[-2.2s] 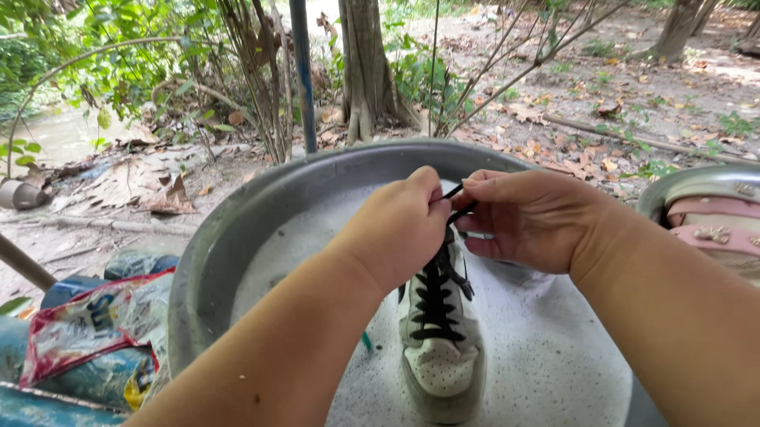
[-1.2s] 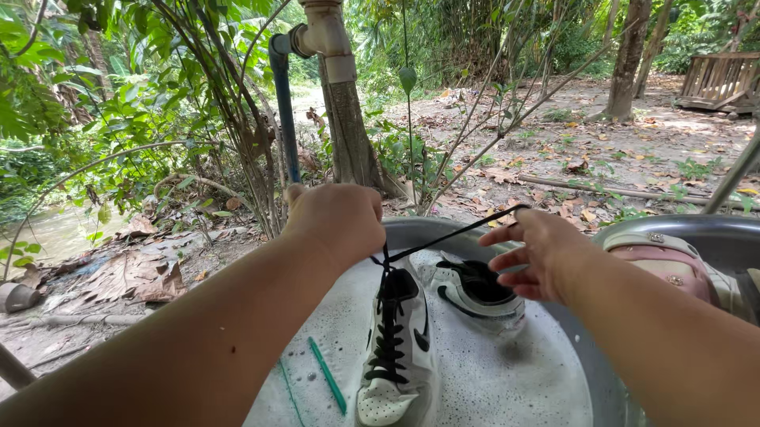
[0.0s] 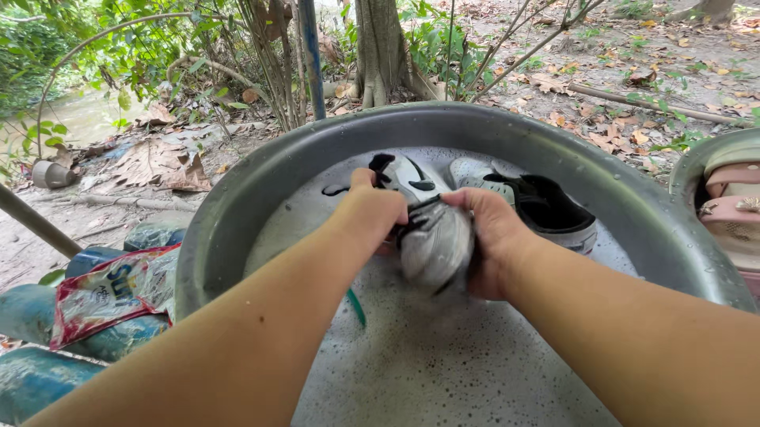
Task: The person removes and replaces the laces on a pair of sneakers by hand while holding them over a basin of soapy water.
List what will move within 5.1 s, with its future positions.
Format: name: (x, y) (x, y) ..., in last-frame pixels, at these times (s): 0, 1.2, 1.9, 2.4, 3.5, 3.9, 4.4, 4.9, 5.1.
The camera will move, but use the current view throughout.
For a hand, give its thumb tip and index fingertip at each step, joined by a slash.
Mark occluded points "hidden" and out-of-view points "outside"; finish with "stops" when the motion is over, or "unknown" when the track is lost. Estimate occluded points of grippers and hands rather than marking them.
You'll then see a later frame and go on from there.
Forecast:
white and black sneaker: (425, 219) (564, 90) (519, 132) (518, 135) (518, 145) (528, 139) (542, 137) (556, 127) (551, 148)
black shoelace: (416, 216) (495, 114) (466, 143) (468, 163) (454, 156) (461, 168) (473, 165) (485, 165) (473, 168)
left hand: (400, 210)/(377, 175) (429, 105)/(436, 87) (443, 122)/(451, 117) (466, 139)/(469, 139) (410, 88)/(414, 98) (442, 103)/(442, 79) (439, 106)/(433, 95) (459, 127)/(466, 121) (463, 131)/(468, 138)
right hand: (444, 195)/(406, 216) (589, 104)/(530, 86) (542, 137)/(485, 132) (541, 141)/(487, 138) (540, 150)/(478, 150) (546, 151)/(470, 152) (552, 148)/(475, 152) (563, 146)/(485, 146) (557, 153)/(483, 159)

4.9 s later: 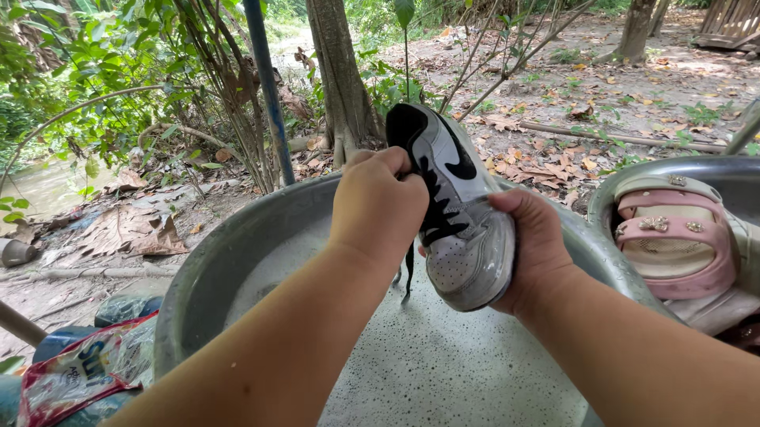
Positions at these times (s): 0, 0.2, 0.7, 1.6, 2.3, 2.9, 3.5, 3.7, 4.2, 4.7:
white and black sneaker: (456, 204) (456, 218) (443, 222) (433, 240) (445, 242) (458, 246) (448, 232) (450, 225) (450, 232) (440, 246)
black shoelace: (436, 213) (426, 217) (412, 220) (390, 224) (401, 227) (415, 235) (425, 227) (422, 217) (431, 222) (410, 249)
left hand: (409, 183)/(415, 176) (414, 185)/(419, 190) (388, 185)/(388, 188) (331, 174)/(343, 180) (295, 184)/(314, 190) (249, 198)/(282, 230) (406, 209)/(414, 202) (403, 199)/(406, 196) (410, 198)/(412, 191) (383, 226)/(380, 236)
right hand: (496, 195)/(433, 198) (493, 202)/(434, 209) (479, 207)/(421, 221) (468, 214)/(420, 233) (474, 217)/(432, 234) (488, 222)/(449, 235) (474, 215)/(439, 220) (479, 212)/(432, 219) (481, 215)/(429, 221) (473, 229)/(431, 237)

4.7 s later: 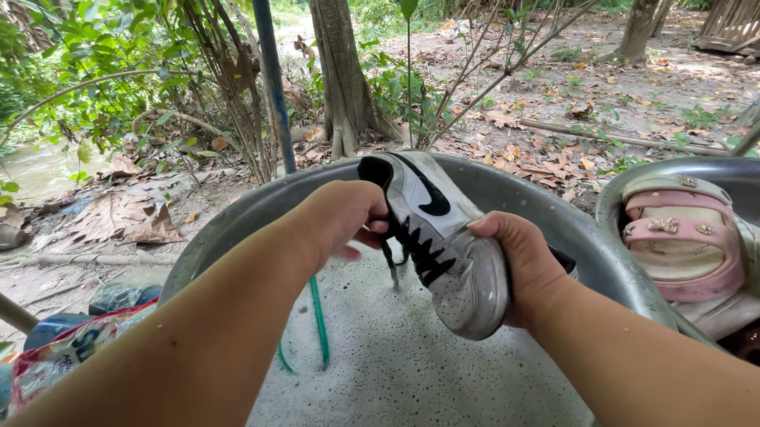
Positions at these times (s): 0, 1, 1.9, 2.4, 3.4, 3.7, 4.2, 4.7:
white and black sneaker: (442, 241) (431, 243) (460, 230) (449, 220) (448, 222) (451, 201) (441, 210) (439, 226)
black shoelace: (411, 244) (398, 233) (429, 223) (434, 219) (304, 284) (305, 279) (415, 224) (416, 237)
left hand: (383, 221)/(380, 230) (323, 173)/(333, 163) (285, 225)/(288, 221) (414, 201)/(412, 200) (417, 206)/(414, 204) (415, 186)/(413, 196) (422, 192)/(419, 203) (404, 206)/(402, 203)
right hand: (475, 224)/(432, 232) (464, 218)/(408, 246) (490, 214)/(463, 221) (476, 205)/(439, 210) (460, 223)/(445, 210) (460, 206)/(437, 203) (458, 196)/(418, 194) (461, 202)/(414, 207)

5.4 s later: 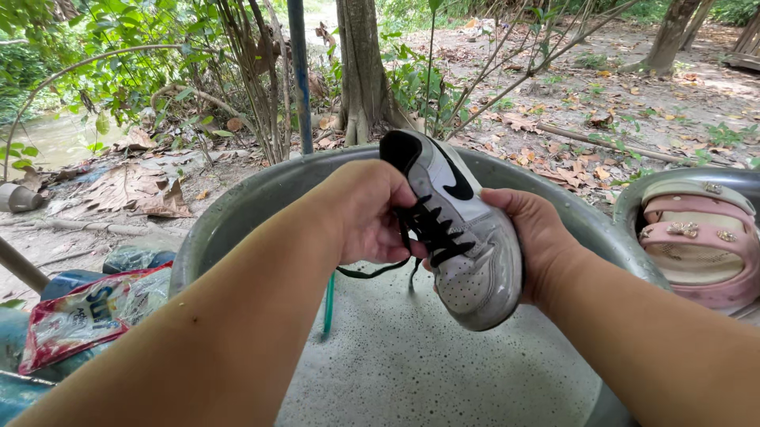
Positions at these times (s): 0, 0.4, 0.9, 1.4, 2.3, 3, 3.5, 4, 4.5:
white and black sneaker: (457, 225) (455, 227) (477, 218) (457, 219) (450, 219) (466, 213) (452, 221) (452, 223) (449, 230)
black shoelace: (425, 228) (425, 230) (446, 203) (436, 215) (421, 233) (437, 208) (418, 213) (418, 211) (415, 221)
left hand: (417, 197)/(429, 208) (411, 199)/(421, 211) (359, 159)/(355, 160) (434, 191)/(428, 192) (411, 185)/(408, 184) (424, 172)/(418, 187) (408, 163)/(401, 166) (376, 129)/(354, 148) (286, 124)/(319, 138)
right hand: (484, 192)/(428, 213) (484, 195)/(440, 214) (498, 192)/(464, 206) (479, 198)/(441, 203) (473, 203)/(446, 204) (493, 194)/(454, 193) (482, 201)/(446, 203) (481, 201)/(447, 204) (472, 206)/(440, 210)

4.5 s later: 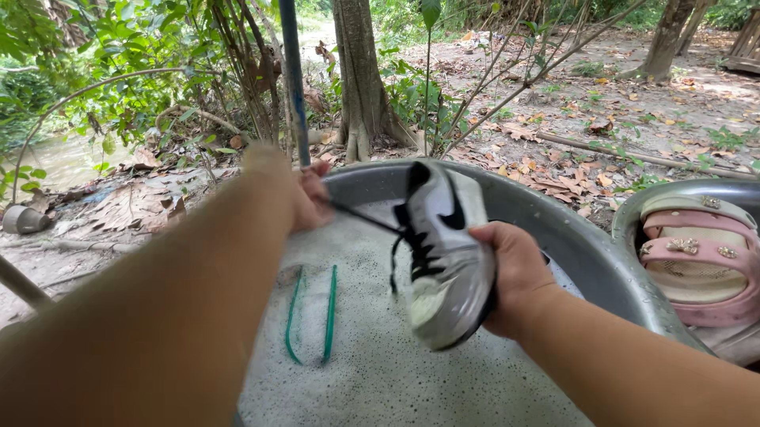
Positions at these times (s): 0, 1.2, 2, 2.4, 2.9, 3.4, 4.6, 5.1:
white and black sneaker: (446, 251) (431, 222) (452, 227) (454, 232) (453, 242) (448, 238) (459, 250) (434, 257)
black shoelace: (413, 241) (408, 224) (430, 239) (422, 263) (426, 267) (418, 259) (426, 235) (398, 238)
left hand: (278, 148)/(313, 161) (392, 195)/(396, 163) (416, 217)/(425, 177) (413, 225)/(413, 222) (411, 239)/(410, 242) (414, 234)/(421, 240) (406, 195)/(410, 201) (347, 186)/(344, 197)
right hand: (468, 227)/(437, 230) (458, 170)/(417, 185) (484, 183)/(437, 188) (478, 189)/(439, 193) (479, 198)/(438, 208) (472, 191)/(431, 199) (479, 198)/(444, 210) (455, 204)/(420, 220)

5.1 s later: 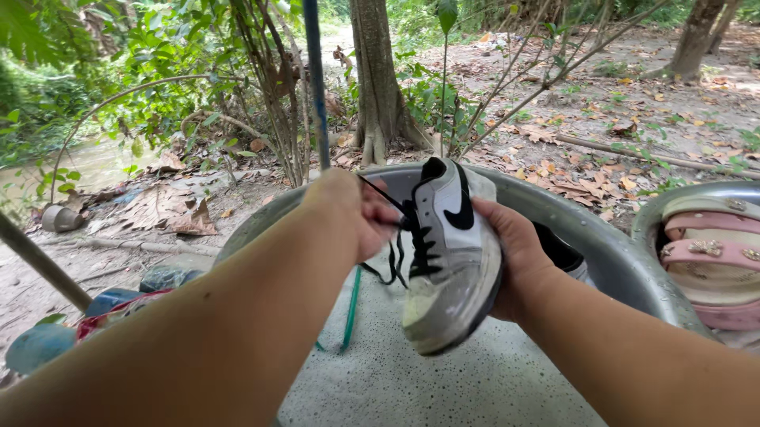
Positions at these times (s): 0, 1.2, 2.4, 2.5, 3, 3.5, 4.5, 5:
white and black sneaker: (451, 255) (470, 237) (473, 254) (473, 254) (472, 269) (468, 258) (455, 263) (454, 265)
black shoelace: (416, 237) (451, 247) (326, 301) (327, 299) (455, 262) (449, 289) (421, 255) (416, 258)
left hand: (367, 185)/(364, 196) (431, 213)/(436, 210) (442, 240)/(441, 241) (441, 242)/(438, 247) (441, 240)/(441, 241) (451, 255)/(438, 253) (397, 229)/(390, 238) (321, 212)/(336, 223)
right hand: (473, 203)/(438, 219) (512, 194)/(459, 195) (509, 204)/(463, 206) (509, 202)/(464, 204) (489, 211)/(453, 225) (502, 201)/(461, 207) (491, 207)/(453, 214) (485, 204)/(447, 213)

